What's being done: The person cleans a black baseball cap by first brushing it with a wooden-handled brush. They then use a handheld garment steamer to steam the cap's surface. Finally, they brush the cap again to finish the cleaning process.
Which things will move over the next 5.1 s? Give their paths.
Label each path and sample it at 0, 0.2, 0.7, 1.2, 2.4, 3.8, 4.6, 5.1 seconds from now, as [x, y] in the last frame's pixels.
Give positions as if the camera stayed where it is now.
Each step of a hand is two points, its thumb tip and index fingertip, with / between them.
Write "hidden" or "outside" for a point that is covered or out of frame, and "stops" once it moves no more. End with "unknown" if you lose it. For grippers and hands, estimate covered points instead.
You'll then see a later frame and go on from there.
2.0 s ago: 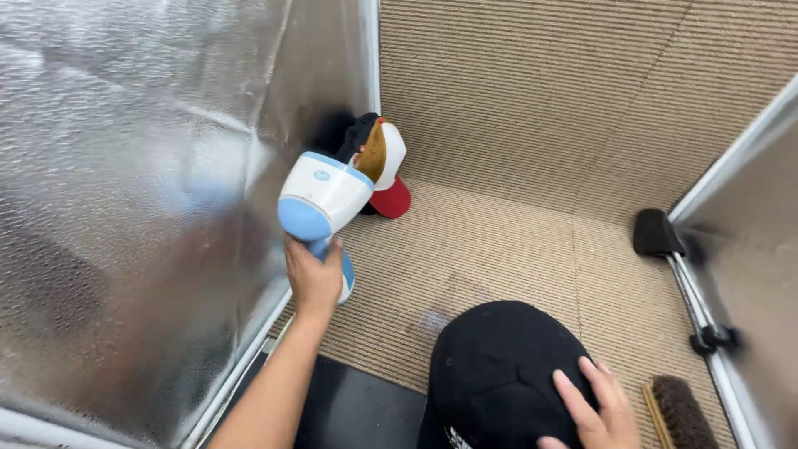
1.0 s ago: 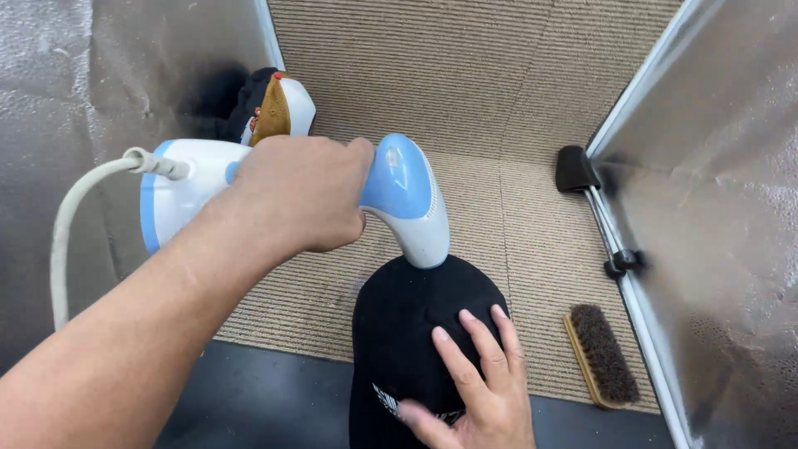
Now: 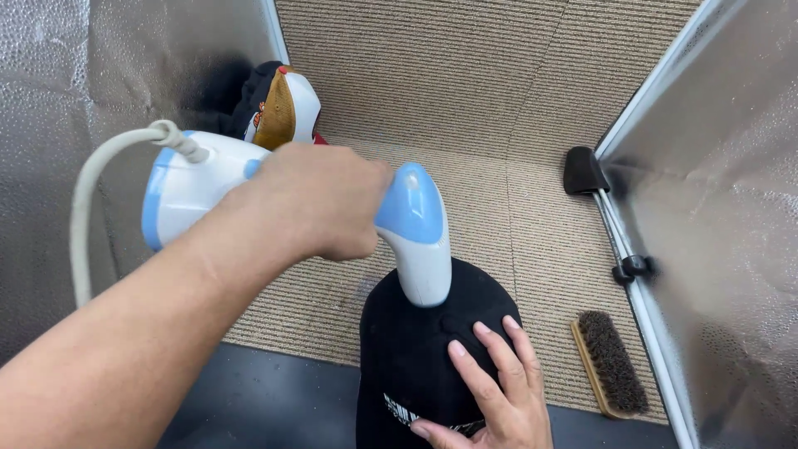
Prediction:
white and blue handheld garment steamer: [309, 203] [355, 202] [422, 179] [397, 175] [415, 180] [365, 187] [357, 186] [266, 302]
black baseball cap with white lettering: [435, 355] [436, 354] [434, 356] [432, 354] [432, 354] [430, 352] [430, 333] [432, 350]
left hand: [352, 218]/[367, 203] [414, 227]/[406, 215] [470, 239]/[475, 216] [452, 225]/[458, 198] [470, 229]/[474, 210] [436, 231]/[427, 207] [379, 204]/[388, 203] [288, 313]/[282, 309]
right hand: [414, 423]/[455, 348] [415, 421]/[457, 349] [415, 417]/[458, 347] [414, 418]/[455, 347] [415, 418]/[456, 347] [414, 416]/[457, 346] [418, 402]/[457, 340] [420, 407]/[459, 341]

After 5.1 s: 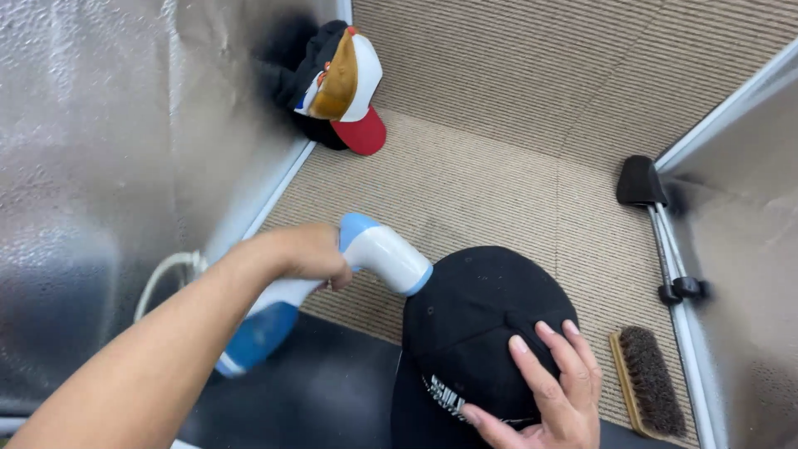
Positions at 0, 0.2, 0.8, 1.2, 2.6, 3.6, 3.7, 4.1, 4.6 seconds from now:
white and blue handheld garment steamer: [318, 272] [300, 342] [325, 372] [328, 366] [326, 273] [346, 239] [366, 237] [300, 329] [309, 370]
black baseball cap with white lettering: [484, 347] [482, 356] [474, 358] [475, 362] [484, 364] [484, 364] [482, 366] [484, 361] [479, 344]
left hand: [338, 286]/[331, 281] [347, 331]/[336, 326] [362, 343]/[355, 351] [367, 338]/[363, 338] [372, 293]/[351, 255] [391, 233]/[404, 226] [409, 229]/[422, 223] [337, 327]/[316, 298] [356, 362]/[344, 358]
right hand: [464, 401]/[516, 342] [504, 394]/[524, 335] [500, 354]/[518, 299] [500, 360]/[520, 303] [489, 365]/[519, 285] [490, 369]/[521, 287] [493, 366]/[521, 287] [496, 365]/[523, 287] [502, 370]/[524, 287]

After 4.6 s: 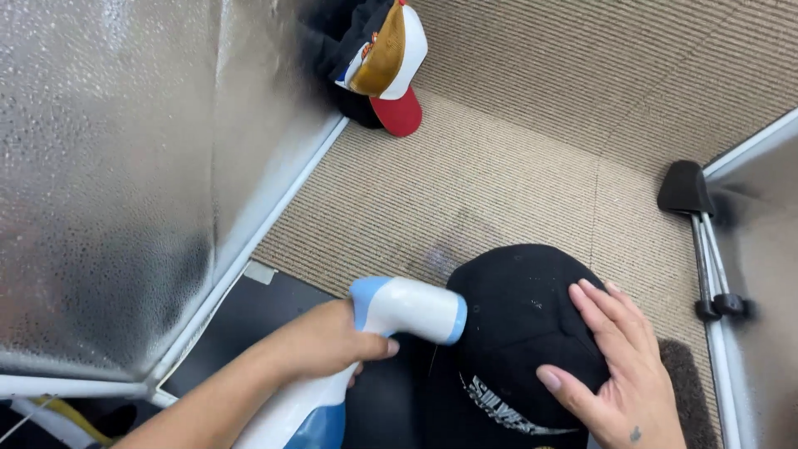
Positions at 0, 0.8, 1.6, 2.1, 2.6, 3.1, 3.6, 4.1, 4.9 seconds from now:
white and blue handheld garment steamer: [343, 354] [350, 300] [400, 225] [410, 212] [361, 261] [359, 357] [429, 219] [314, 344] outside
black baseball cap with white lettering: [521, 344] [520, 328] [522, 318] [524, 327] [529, 360] [531, 374] [525, 379] [545, 390] [573, 394]
left hand: [391, 351]/[378, 345] [396, 306]/[385, 300] [423, 244]/[415, 238] [440, 232]/[428, 220] [400, 274]/[386, 263] [400, 353]/[391, 306] [485, 249]/[483, 206] [346, 370]/[325, 306] outside/[648, 448]
right hand: [545, 374]/[576, 291] [539, 377]/[573, 293] [539, 371]/[574, 290] [535, 373]/[572, 292] [545, 363]/[575, 290] [545, 363]/[575, 290] [543, 362]/[574, 289] [575, 357]/[628, 313] outside

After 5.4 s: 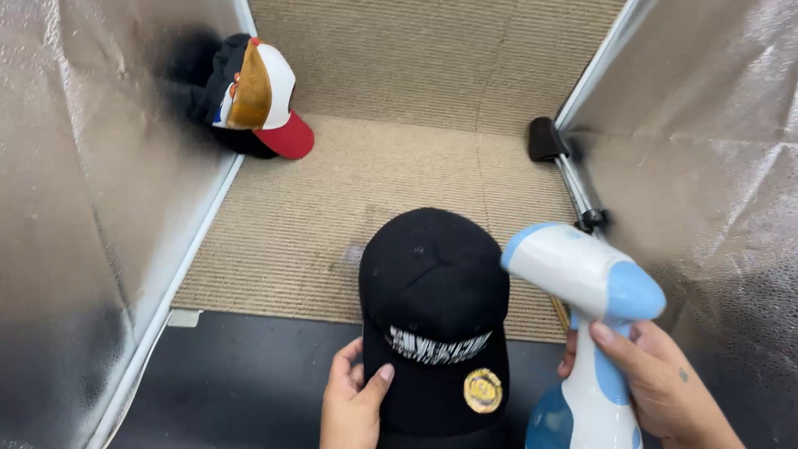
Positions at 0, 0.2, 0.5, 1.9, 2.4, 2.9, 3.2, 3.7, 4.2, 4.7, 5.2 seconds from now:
white and blue handheld garment steamer: [596, 339] [610, 331] [570, 323] [326, 350] [291, 364] [278, 331] [294, 372] [279, 324] [283, 311] [293, 315] [288, 373]
black baseball cap with white lettering: [434, 314] [433, 303] [440, 300] [450, 294] [445, 300] [441, 300] [442, 300] [436, 300] [439, 291] stops
left hand: [387, 369]/[369, 341] [418, 376]/[400, 366] [445, 380]/[432, 370] [344, 366]/[368, 376] [294, 384]/[287, 356] [299, 326]/[297, 306] [318, 370]/[311, 363] [316, 310]/[307, 310] [323, 298]/[311, 296] [331, 301]/[319, 302] [335, 351]/[323, 354]
right hand: [591, 322]/[569, 342] [619, 319]/[577, 292] [593, 332]/[550, 319] [499, 252]/[495, 220] [442, 237]/[435, 219] [445, 235]/[437, 220] [445, 236]/[437, 221] [443, 234]/[434, 220] [438, 234]/[433, 217] stops

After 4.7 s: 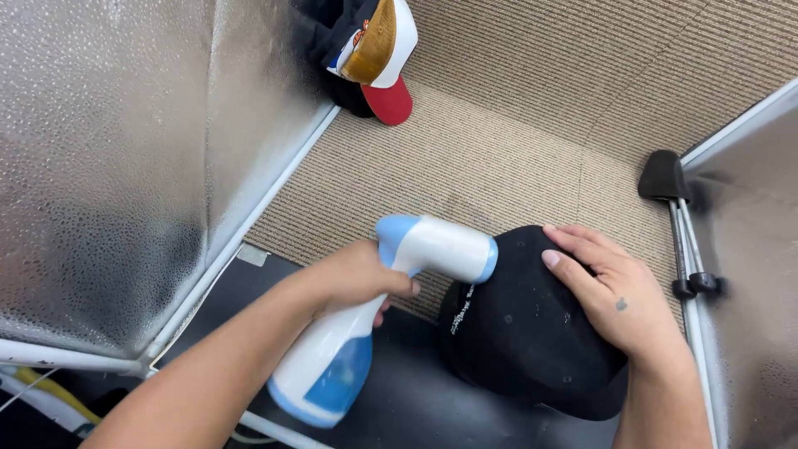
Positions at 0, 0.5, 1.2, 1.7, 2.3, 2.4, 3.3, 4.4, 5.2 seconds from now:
white and blue handheld garment steamer: [372, 294] [352, 351] [370, 281] [406, 198] [314, 247] [319, 247] [409, 344] [384, 359] [380, 310]
black baseball cap with white lettering: [534, 322] [534, 320] [536, 319] [537, 327] [542, 321] [545, 320] [539, 310] [540, 305] [535, 301]
left hand: [415, 293]/[400, 289] [406, 346]/[389, 342] [404, 279]/[396, 276] [474, 228]/[472, 221] [366, 261]/[341, 233] [364, 244]/[341, 229] [438, 340]/[450, 313] [424, 346]/[411, 341] [433, 278]/[416, 287]
right hand: [551, 259]/[542, 233] [551, 255]/[543, 231] [553, 256]/[540, 234] [582, 240]/[558, 229] [603, 243]/[588, 222] [655, 256]/[643, 233] [613, 282]/[598, 245] [556, 242]/[540, 221] [560, 236]/[541, 221]

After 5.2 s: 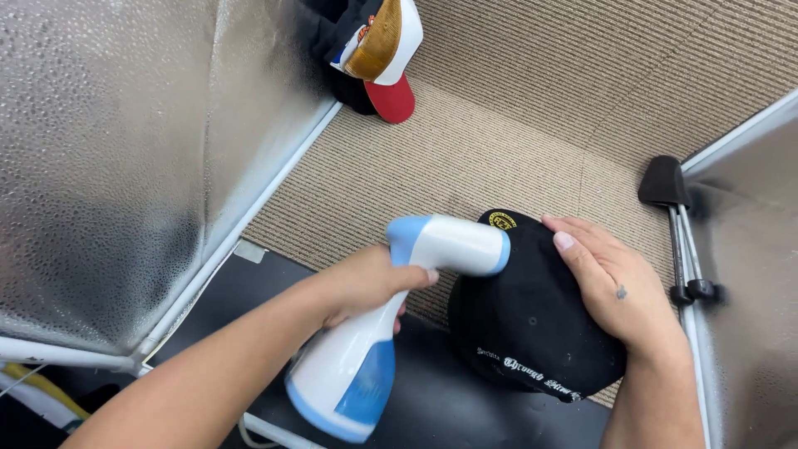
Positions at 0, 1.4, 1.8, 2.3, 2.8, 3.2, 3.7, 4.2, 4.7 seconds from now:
white and blue handheld garment steamer: [380, 309] [456, 256] [447, 312] [413, 368] [416, 386] [416, 384] [411, 367] [407, 349] [371, 289]
black baseball cap with white lettering: [536, 304] [560, 329] [566, 319] [553, 311] [548, 308] stops
left hand: [435, 278]/[418, 287] [504, 260]/[513, 250] [479, 336]/[441, 290] [443, 392]/[431, 341] [439, 401]/[435, 384] [438, 396]/[441, 397] [430, 370]/[427, 389] [428, 338]/[422, 354] [427, 278]/[414, 273]
right hand: [563, 240]/[545, 223] [595, 245]/[551, 234] [584, 236]/[556, 227] [581, 233]/[553, 227] [575, 233]/[550, 226] stops

